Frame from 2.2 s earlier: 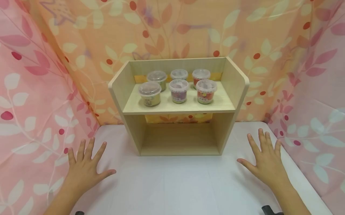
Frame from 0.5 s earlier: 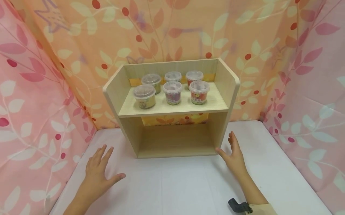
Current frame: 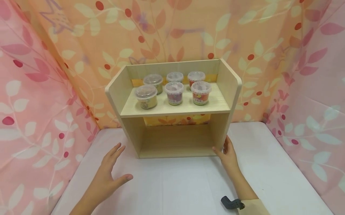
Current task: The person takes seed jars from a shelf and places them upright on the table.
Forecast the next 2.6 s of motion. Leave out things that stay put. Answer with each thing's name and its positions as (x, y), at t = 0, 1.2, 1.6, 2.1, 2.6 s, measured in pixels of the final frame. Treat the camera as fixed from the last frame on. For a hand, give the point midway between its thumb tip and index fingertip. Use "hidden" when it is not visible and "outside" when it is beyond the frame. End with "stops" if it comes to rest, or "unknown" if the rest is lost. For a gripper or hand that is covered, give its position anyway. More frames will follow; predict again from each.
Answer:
left hand: (127, 163) (168, 133) (187, 105) (202, 81) (202, 84)

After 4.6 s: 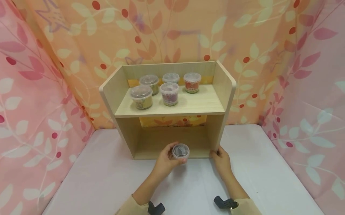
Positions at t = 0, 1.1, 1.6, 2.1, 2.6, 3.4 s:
small seed jar with red label: (181, 153) (183, 160) stops
left hand: (181, 152) (185, 159) (180, 152) (190, 140) (204, 83) (197, 69)

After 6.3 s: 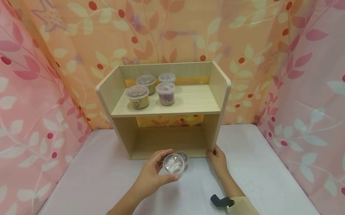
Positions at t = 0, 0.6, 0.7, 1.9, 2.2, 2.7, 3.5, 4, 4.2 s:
small seed jar with orange-red label: (174, 165) (180, 176) (180, 176) (182, 179) stops
left hand: (175, 166) (181, 176) (182, 177) (184, 179) (184, 180) (184, 180) (175, 166) (160, 118) (158, 95)

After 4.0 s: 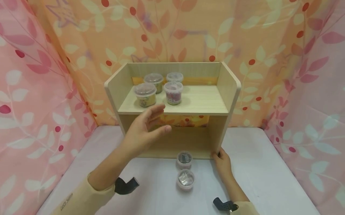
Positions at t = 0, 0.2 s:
left hand: (167, 117) (166, 94)

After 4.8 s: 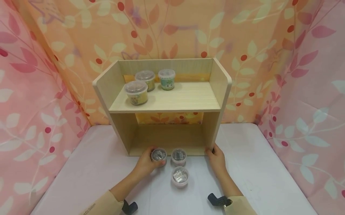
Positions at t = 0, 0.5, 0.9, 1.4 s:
left hand: (160, 156) (159, 146) (169, 129) (170, 68)

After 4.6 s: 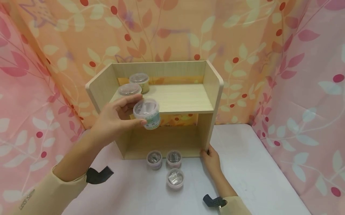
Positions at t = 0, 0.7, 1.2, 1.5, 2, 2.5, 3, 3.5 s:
small seed jar with green label: (148, 114) (144, 157) (147, 173) (150, 177) (152, 179) stops
left hand: (143, 110) (139, 158) (143, 174) (146, 177) (149, 181) (140, 161) (115, 103) unknown

